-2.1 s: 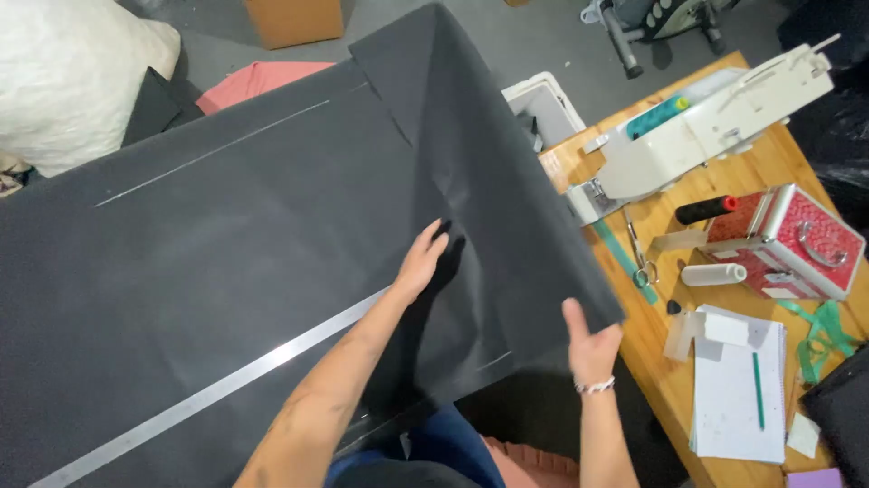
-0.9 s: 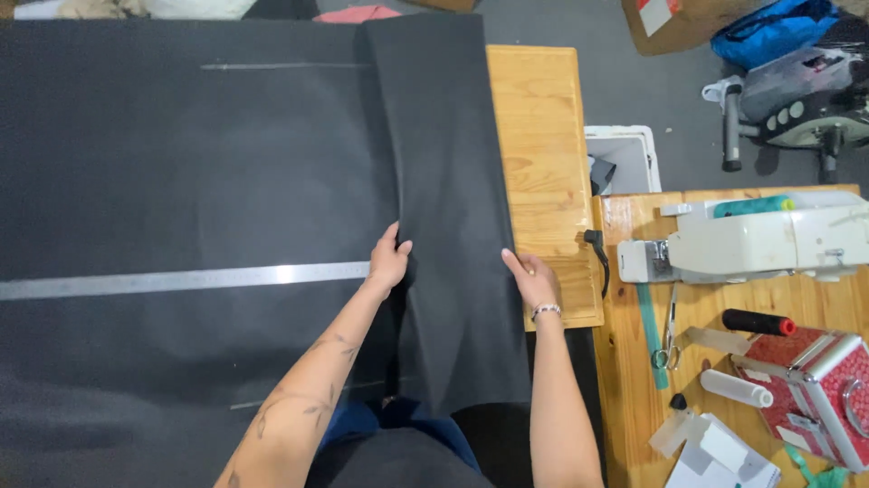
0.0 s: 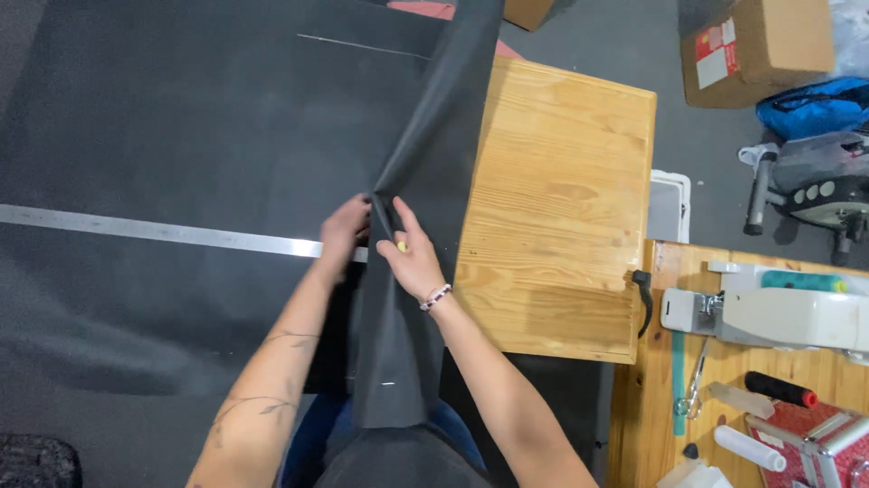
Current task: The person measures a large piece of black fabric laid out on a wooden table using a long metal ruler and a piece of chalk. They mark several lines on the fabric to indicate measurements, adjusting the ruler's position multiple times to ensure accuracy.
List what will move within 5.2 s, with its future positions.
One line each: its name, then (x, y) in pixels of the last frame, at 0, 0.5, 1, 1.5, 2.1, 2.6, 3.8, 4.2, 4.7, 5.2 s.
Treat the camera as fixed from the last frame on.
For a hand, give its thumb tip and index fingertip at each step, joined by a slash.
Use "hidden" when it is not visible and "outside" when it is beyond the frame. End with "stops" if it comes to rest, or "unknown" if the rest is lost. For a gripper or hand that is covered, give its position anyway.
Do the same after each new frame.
large black fabric: (238, 190) (209, 184) (217, 175) (294, 172) (364, 190) (356, 190) (348, 174) (358, 168) (342, 161) (334, 167)
long metal ruler: (129, 228) (129, 228) (129, 228) (223, 193) (347, 195) (318, 187) stops
small yellow chalk: (402, 247) (424, 230) hidden hidden hidden hidden hidden hidden hidden hidden
left hand: (370, 201)/(368, 198) (316, 236)/(301, 204) (278, 226)/(239, 191) (411, 240)/(391, 201) (469, 256)/(465, 223) (155, 324)/(132, 343) (98, 321)/(96, 322) (97, 309)/(93, 314) (84, 291)/(71, 300) (227, 239)/(221, 224)
right hand: (385, 247)/(397, 203) (403, 216)/(405, 212) (432, 211)/(443, 224) (554, 235)/(562, 243) (640, 253)/(655, 264) (670, 252)/(664, 239) (480, 270)/(514, 244) (487, 255)/(520, 225) (465, 243)/(496, 216) (399, 233)/(420, 210)

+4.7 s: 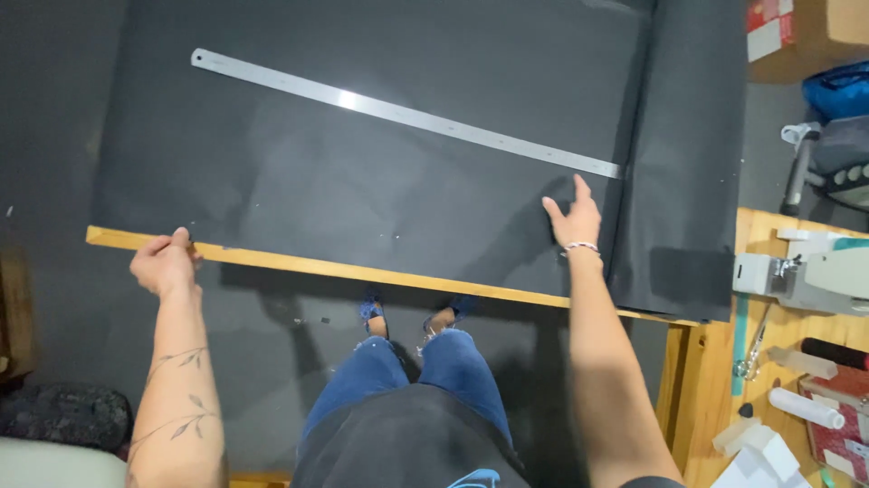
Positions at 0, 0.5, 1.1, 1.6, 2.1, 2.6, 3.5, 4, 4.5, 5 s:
large black fabric: (421, 115) (412, 122) (412, 122) (453, 139) (452, 149) (458, 153) (418, 152) stops
long metal ruler: (410, 117) (410, 117) (354, 171) (372, 196) (359, 253) (352, 262) (352, 264) (352, 262) (335, 258) (337, 256)
left hand: (184, 232)/(174, 239) (328, 184)/(322, 169) (358, 180)/(358, 161) (345, 196)/(354, 192) (316, 255)/(327, 243) (311, 262)/(325, 251) (319, 260)/(332, 252) (266, 244)/(234, 228) (258, 256)/(210, 237) (261, 255)/(206, 239)
right hand: (546, 200)/(577, 175) (479, 189)/(500, 166) (559, 245)/(579, 236) (718, 292)/(722, 300) (734, 294)/(726, 311) (692, 308)/(715, 307) (612, 305)/(619, 298) (593, 300)/(614, 297) stops

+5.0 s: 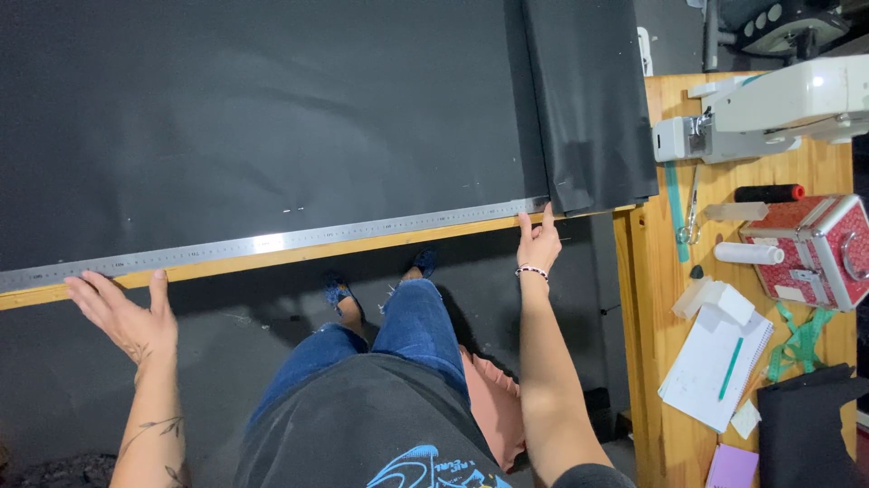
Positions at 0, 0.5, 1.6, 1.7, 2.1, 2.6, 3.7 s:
long metal ruler: (238, 247) (269, 241) (255, 241) (247, 243) (256, 245) (254, 252) (277, 250)
left hand: (156, 271)/(81, 272) (156, 275)/(79, 276) (210, 259)/(77, 273) (213, 256)/(76, 274) (221, 249)/(99, 270) (221, 251)/(189, 261) (296, 247)/(175, 264)
right hand: (523, 214)/(550, 205) (520, 213)/(545, 202) (521, 214)/(548, 204) (519, 213)/(546, 204) (522, 212)/(549, 203) (533, 216)/(547, 208) (219, 216)/(206, 216)

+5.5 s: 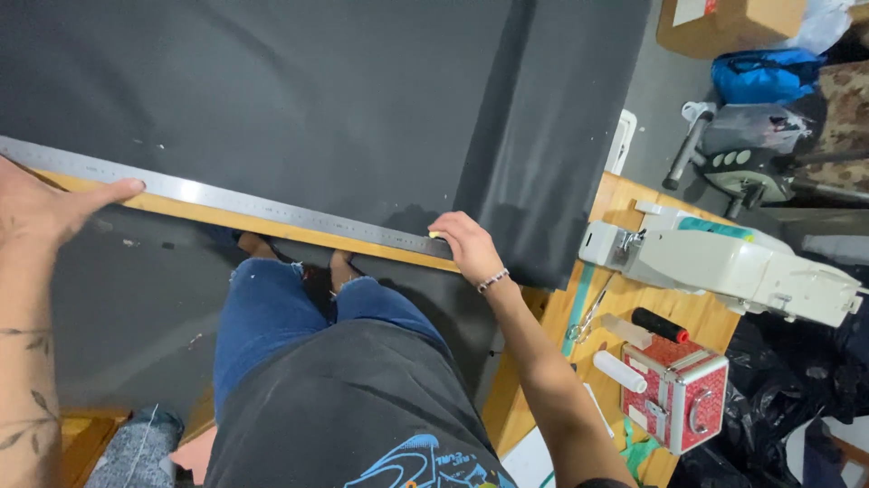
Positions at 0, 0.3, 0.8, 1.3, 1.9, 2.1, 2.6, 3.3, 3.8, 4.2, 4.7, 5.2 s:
small yellow chalk: (434, 233) (431, 235) (433, 235) (434, 241) (436, 240) (433, 238) (435, 239) (429, 241) (409, 237) (370, 228) (307, 210) (236, 147)
right hand: (445, 231)/(432, 231) (442, 232)/(428, 232) (435, 237)/(432, 232) (433, 245)/(431, 238) (435, 245)/(432, 239) (435, 244)/(432, 238) (436, 244)/(432, 238) (436, 244)/(427, 238) (421, 236)/(407, 235) (375, 222)/(365, 226) (314, 207)/(305, 210) (240, 151)/(237, 144)

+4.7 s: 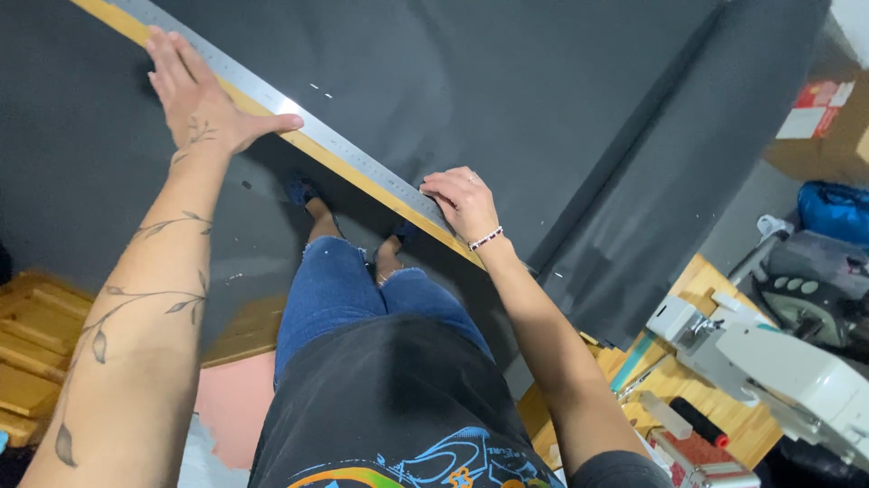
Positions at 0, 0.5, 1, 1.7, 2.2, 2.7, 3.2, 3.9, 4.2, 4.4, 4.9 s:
small yellow chalk: (425, 190) (401, 114) (452, 176) (483, 229) (442, 188) (390, 136) (380, 162) (236, 65) outside outside outside
left hand: (302, 122)/(173, 35) (301, 119)/(168, 33) (302, 118)/(170, 32) (301, 119)/(171, 31) (303, 118)/(173, 33) (299, 118)/(171, 33) (294, 119)/(165, 31) (293, 119)/(158, 29) (292, 117)/(150, 26) (290, 116)/(150, 24) (286, 112)/(155, 26)
right hand: (432, 190)/(424, 189) (402, 119)/(403, 112) (450, 178)/(449, 173) (483, 234)/(480, 226) (439, 205)/(434, 201) (386, 141)/(385, 133) (381, 165)/(375, 162) (243, 63)/(226, 60) outside outside outside

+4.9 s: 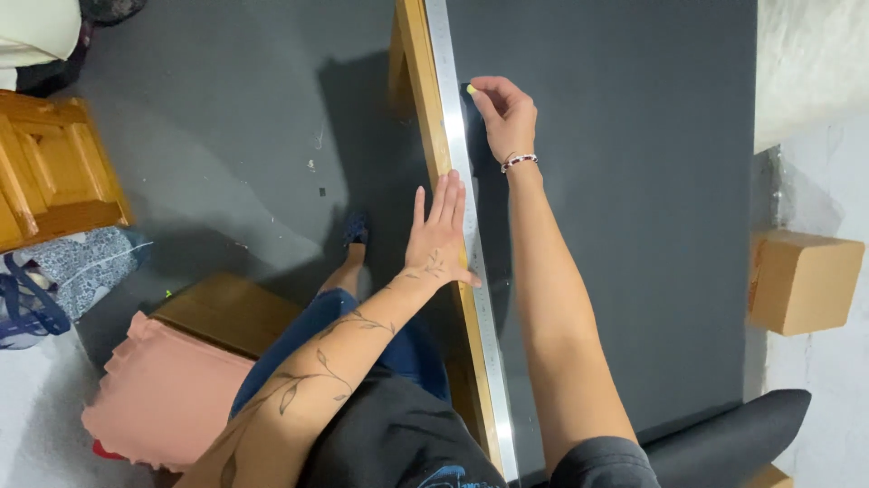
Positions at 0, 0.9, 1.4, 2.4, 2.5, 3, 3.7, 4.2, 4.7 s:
long metal ruler: (470, 224) (470, 224) (470, 224) (460, 199) (465, 201) (468, 194) (466, 177) stops
small yellow chalk: (471, 89) (471, 133) (489, 243) (468, 283) (467, 266) (463, 172) (456, 17) (454, 24) (487, 163)
left hand: (484, 282)/(466, 185) (480, 283)/(467, 187) (486, 287)/(470, 187) (468, 222)/(458, 194) (468, 204)/(458, 187) (461, 125)/(454, 75) (458, 123)/(447, 50) (459, 122)/(445, 55) (465, 122)/(448, 53)
right hand: (475, 92)/(470, 87) (474, 132)/(471, 133) (489, 242)/(487, 243) (475, 292)/(476, 254) (466, 290)/(471, 245) (459, 292)/(471, 246) (459, 19)/(459, 12) (462, 32)/(455, 27) (489, 163)/(484, 160)

